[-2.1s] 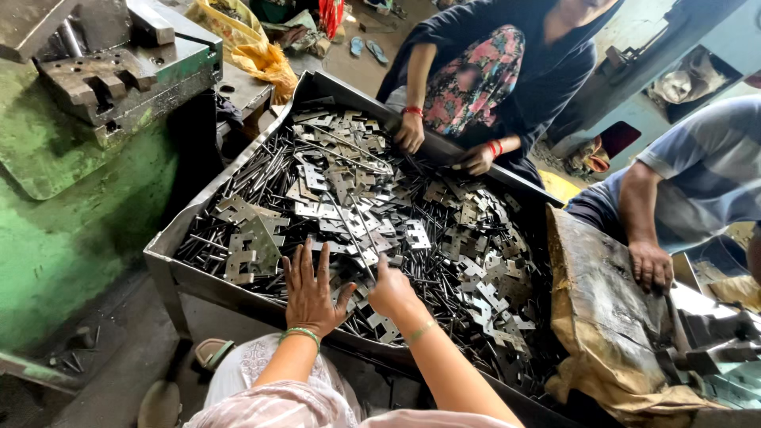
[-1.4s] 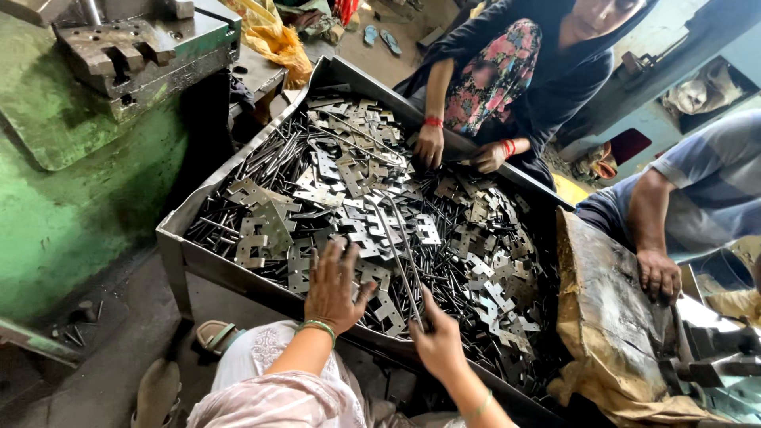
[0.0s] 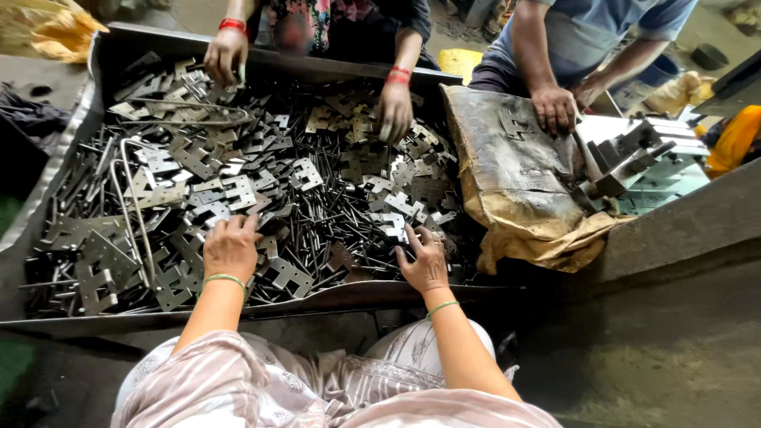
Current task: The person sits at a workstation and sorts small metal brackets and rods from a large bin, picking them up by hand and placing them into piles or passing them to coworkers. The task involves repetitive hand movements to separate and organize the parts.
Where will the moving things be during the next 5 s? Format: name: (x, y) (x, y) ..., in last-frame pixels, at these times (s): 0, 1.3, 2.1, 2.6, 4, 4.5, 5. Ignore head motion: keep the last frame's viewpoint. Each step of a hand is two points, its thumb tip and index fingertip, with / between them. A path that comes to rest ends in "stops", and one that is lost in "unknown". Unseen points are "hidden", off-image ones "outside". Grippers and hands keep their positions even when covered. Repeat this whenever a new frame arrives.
steel hinge leaf: hidden (262, 234) (295, 261) (309, 278) (519, 196) stops
dark steel hinge leaf: hidden (418, 243) (418, 239) (341, 258) (527, 196) stops
steel hinge leaf: hidden hidden hidden hidden (232, 234) (319, 261) (257, 266)
dark steel hinge leaf: hidden hidden hidden hidden hidden (374, 229) (388, 235)
left hand: (255, 237)/(253, 217) (280, 246)/(281, 220) (301, 259)/(309, 251) (311, 266)/(316, 251) (250, 230)/(246, 230) (317, 269)/(318, 271) (265, 242)/(273, 241)
right hand: (399, 249)/(406, 228) (400, 250)/(401, 242) (412, 245)/(415, 235) (356, 266)/(355, 245) (338, 277)/(320, 248) (390, 233)/(389, 224) (401, 230)/(398, 222)

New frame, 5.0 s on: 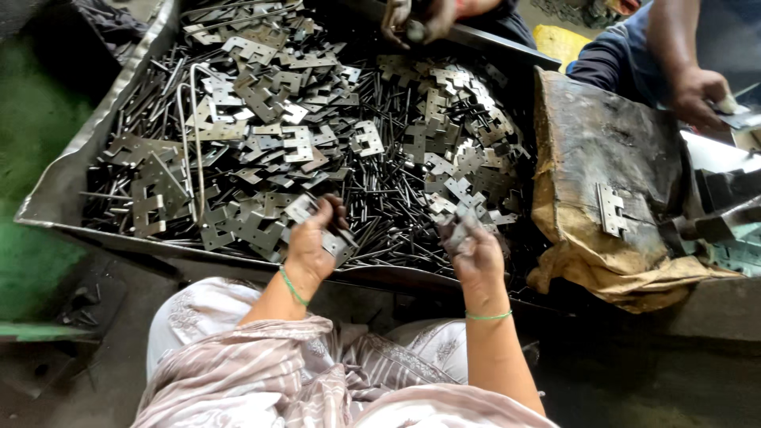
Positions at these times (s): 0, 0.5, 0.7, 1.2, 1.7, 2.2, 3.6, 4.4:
steel hinge leaf: (321, 228) (414, 221) (553, 194) (634, 209) (663, 229) (663, 229) hidden hidden
dark steel hinge leaf: (461, 226) (422, 223) (561, 198) (644, 212) (673, 233) (673, 233) hidden hidden
steel hinge leaf: hidden hidden hidden hidden (350, 194) (390, 232) (609, 199) (615, 206)
dark steel hinge leaf: hidden hidden hidden hidden (474, 222) (468, 229) (618, 201) (625, 208)
steel hinge leaf: hidden hidden hidden hidden hidden hidden (284, 238) (372, 223)
left hand: (326, 199)/(335, 199) (397, 250)/(398, 232) (351, 252)/(366, 234) (341, 250)/(357, 233) (338, 184)/(342, 180) (375, 240)/(376, 236) (289, 247)/(272, 234) (363, 233)/(367, 230)
right hand: (468, 219)/(466, 208) (419, 249)/(418, 217) (541, 210)/(555, 194) (631, 208)/(635, 194) (455, 237)/(457, 222) (470, 236)/(474, 223) (595, 205)/(602, 184) (481, 239)/(487, 232)

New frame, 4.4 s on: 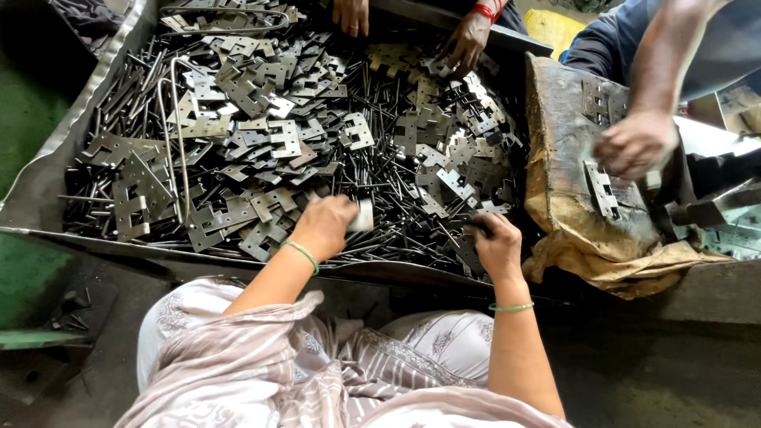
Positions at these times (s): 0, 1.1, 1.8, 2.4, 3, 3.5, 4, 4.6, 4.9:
steel hinge leaf: (357, 215) (388, 236) (586, 183) (601, 185) stops
dark steel hinge leaf: (473, 235) (397, 236) (597, 183) (612, 187) stops
steel hinge leaf: hidden hidden (306, 215) (351, 196) (388, 207) (347, 236) (419, 241) (629, 190) (623, 196)
dark steel hinge leaf: hidden hidden hidden hidden (466, 176) (396, 205) (426, 241) (638, 194) (634, 197)
left hand: (349, 225)/(353, 221) (384, 252)/(376, 225) (304, 223)/(301, 212) (367, 201)/(379, 197) (379, 214)/(383, 207) (359, 212)/(373, 210) (348, 238)/(324, 214) (276, 200)/(267, 204) (234, 178)/(262, 177)
right hand: (468, 227)/(475, 219) (422, 238)/(420, 214) (557, 187)/(574, 164) (463, 192)/(455, 177) (467, 187)/(462, 172) (409, 223)/(414, 187) (435, 242)/(429, 215) (603, 194)/(612, 158) (479, 225)/(482, 201)

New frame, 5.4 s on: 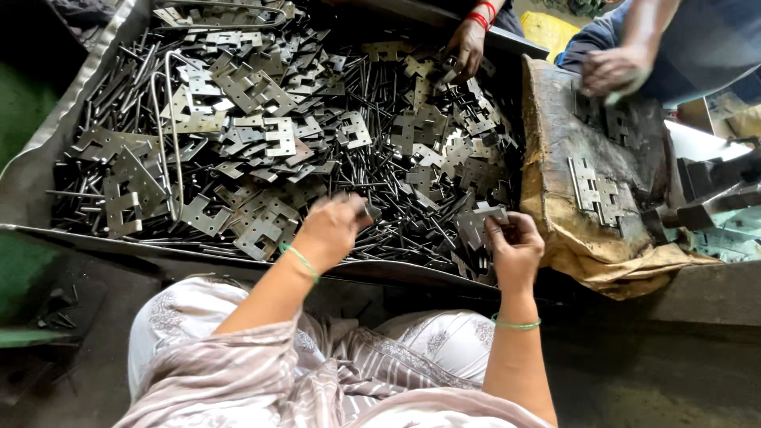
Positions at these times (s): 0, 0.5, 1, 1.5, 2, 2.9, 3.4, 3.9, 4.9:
steel hinge leaf: (360, 212) (253, 202) (205, 217) (342, 239) (650, 181) (598, 184) (598, 184) (598, 184) hidden
dark steel hinge leaf: (480, 224) (380, 224) (376, 217) (348, 242) (656, 186) (608, 186) (608, 186) (608, 186) hidden
steel hinge leaf: hidden hidden hidden hidden (347, 245) (246, 200) (360, 235) (328, 229) (595, 194)
dark steel hinge leaf: hidden hidden hidden hidden hidden (492, 210) (496, 219) (413, 222) (604, 197)
left hand: (362, 216)/(366, 199) (253, 205)/(259, 203) (221, 207)/(212, 175) (340, 235)/(350, 212) (342, 253)/(346, 224) (257, 186)/(261, 170) (354, 231)/(361, 232) (348, 211)/(357, 202) (301, 234)/(285, 196)
right hand: (484, 222)/(496, 214) (392, 238)/(383, 214) (406, 220)/(388, 209) (355, 265)/(352, 228) (623, 180)/(658, 154) (476, 225)/(486, 203) (506, 214)/(508, 204) (422, 232)/(429, 199) (571, 198)/(588, 168)

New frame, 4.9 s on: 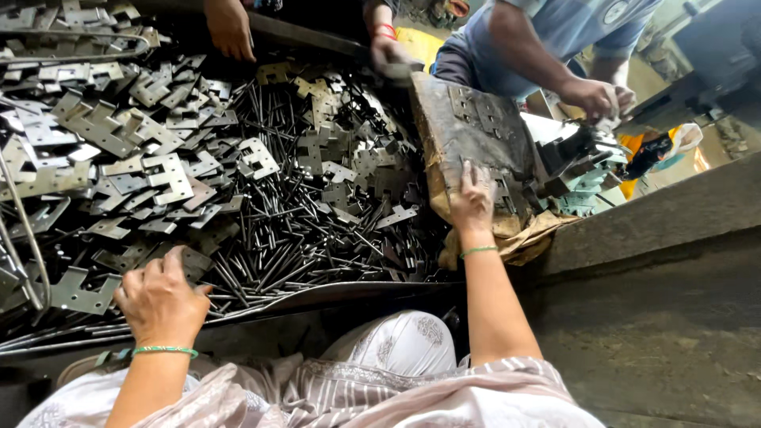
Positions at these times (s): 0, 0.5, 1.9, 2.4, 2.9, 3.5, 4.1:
dark steel hinge leaf: (485, 185) (500, 187) hidden hidden hidden hidden hidden
steel hinge leaf: (188, 262) (206, 284) (170, 264) (300, 272) (504, 173) (485, 180) (485, 180)
dark steel hinge leaf: hidden (393, 241) hidden (305, 270) (510, 175) (494, 181) (494, 181)
left hand: (207, 286)/(177, 249) (216, 262)/(225, 260) (237, 221)/(239, 210) (327, 272)/(325, 242) (212, 278)/(197, 253) (254, 263)/(265, 245) (184, 252)/(176, 221)
right hand: (462, 190)/(468, 162) (392, 248)/(389, 233) (356, 230)/(357, 208) (348, 263)/(343, 234) (497, 176)/(503, 151) (380, 251)/(377, 226) (399, 266)/(392, 236)

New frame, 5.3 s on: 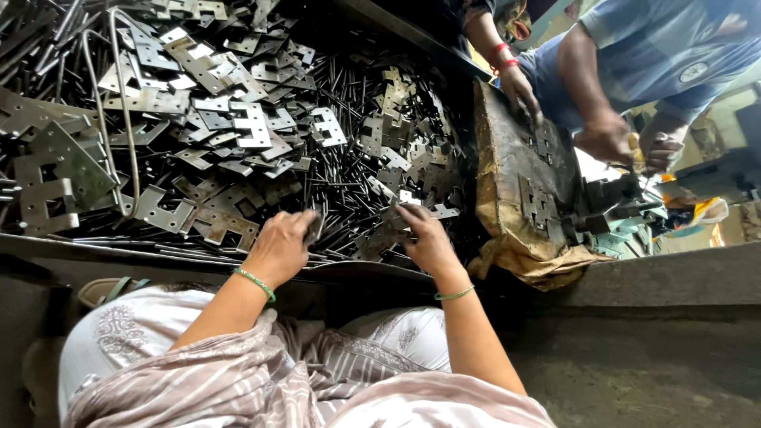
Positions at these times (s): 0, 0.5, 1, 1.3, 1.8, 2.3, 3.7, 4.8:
steel hinge leaf: (312, 228) (279, 222) (328, 238) (500, 202) (536, 197) (524, 191) (524, 191) hidden
dark steel hinge leaf: (398, 216) (411, 212) (340, 244) (507, 204) (543, 200) (533, 194) (533, 194) hidden
steel hinge leaf: hidden hidden hidden hidden (257, 209) (267, 216) (286, 235) (534, 195)
dark steel hinge leaf: hidden hidden hidden hidden hidden (388, 234) (372, 232) (541, 199)
left hand: (300, 234)/(314, 218) (293, 203)/(293, 198) (348, 256)/(347, 219) (276, 249)/(252, 205) (258, 217)/(257, 202) (288, 216)/(287, 207) (301, 224)/(304, 207) (250, 233)/(236, 219)
right hand: (400, 242)/(397, 210) (437, 225)/(443, 218) (353, 261)/(356, 243) (481, 198)/(491, 194) (518, 187)/(522, 198) (384, 260)/(381, 232) (372, 237)/(376, 204) (532, 190)/(533, 182)

